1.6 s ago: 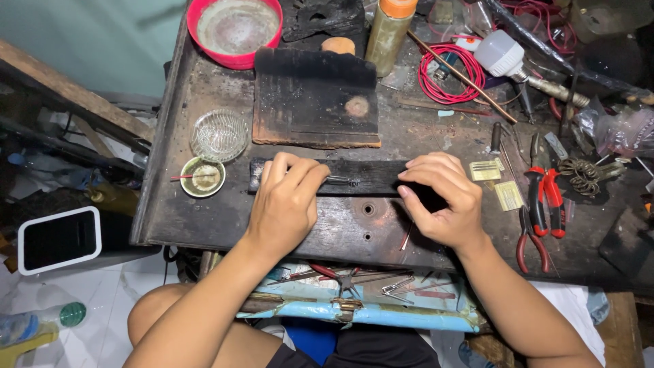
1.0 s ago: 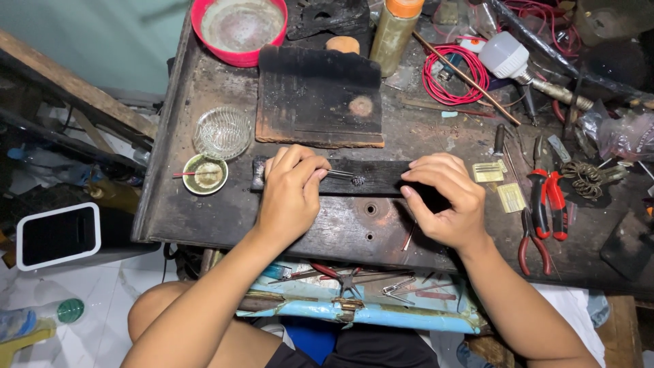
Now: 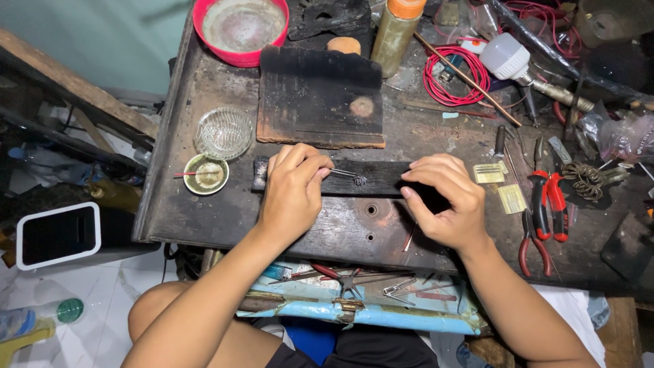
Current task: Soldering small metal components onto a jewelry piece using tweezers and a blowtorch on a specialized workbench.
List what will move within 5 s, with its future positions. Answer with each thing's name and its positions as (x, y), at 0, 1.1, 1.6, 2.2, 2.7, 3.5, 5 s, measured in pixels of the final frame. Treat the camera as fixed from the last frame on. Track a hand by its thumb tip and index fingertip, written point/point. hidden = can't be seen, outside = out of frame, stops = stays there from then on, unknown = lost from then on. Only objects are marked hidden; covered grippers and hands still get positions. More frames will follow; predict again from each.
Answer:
left hand: (325, 170)/(329, 171) (325, 174)/(330, 175) (325, 174)/(331, 175) (327, 180)/(331, 181) (326, 183)/(329, 181) (323, 175)/(327, 175) (320, 171)/(328, 167)

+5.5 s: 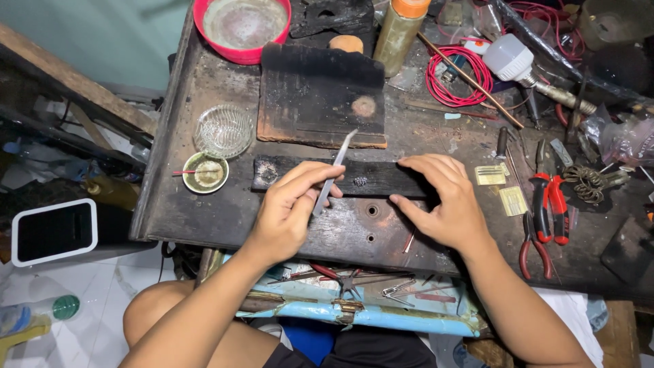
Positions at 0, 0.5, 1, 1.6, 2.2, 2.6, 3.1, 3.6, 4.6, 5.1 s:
metal tweezers: (333, 174) (314, 205) (291, 220) (293, 224) (292, 224) (304, 228) (317, 212) (314, 228) (342, 253) (339, 255)
left hand: (314, 188)/(342, 174) (314, 208)/(319, 194) (302, 218)/(297, 214) (305, 222)/(302, 221) (303, 221)/(300, 220) (317, 227)/(314, 226) (328, 211)/(325, 213) (325, 226)/(324, 224) (342, 256)/(342, 264) (337, 261)/(337, 267)

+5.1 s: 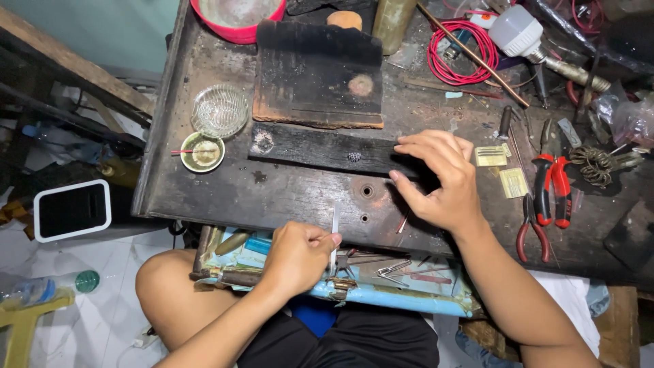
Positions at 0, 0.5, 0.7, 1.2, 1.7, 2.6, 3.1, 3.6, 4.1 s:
metal tweezers: (334, 235) (246, 206) (263, 221) (309, 220) (311, 218) (301, 146) (316, 155) stops
left hand: (332, 241)/(332, 247) (273, 199)/(276, 189) (276, 223)/(274, 215) (302, 225)/(303, 223) (304, 223)/(305, 220) (316, 148)/(313, 145) (325, 152)/(326, 154) stops
right hand: (390, 170)/(396, 152) (393, 169)/(399, 153) (392, 170)/(399, 152) (390, 170)/(397, 151) (389, 169)/(396, 151) (390, 169)/(394, 148) (369, 191)/(367, 178) (339, 218)/(334, 176) (339, 218)/(334, 174)

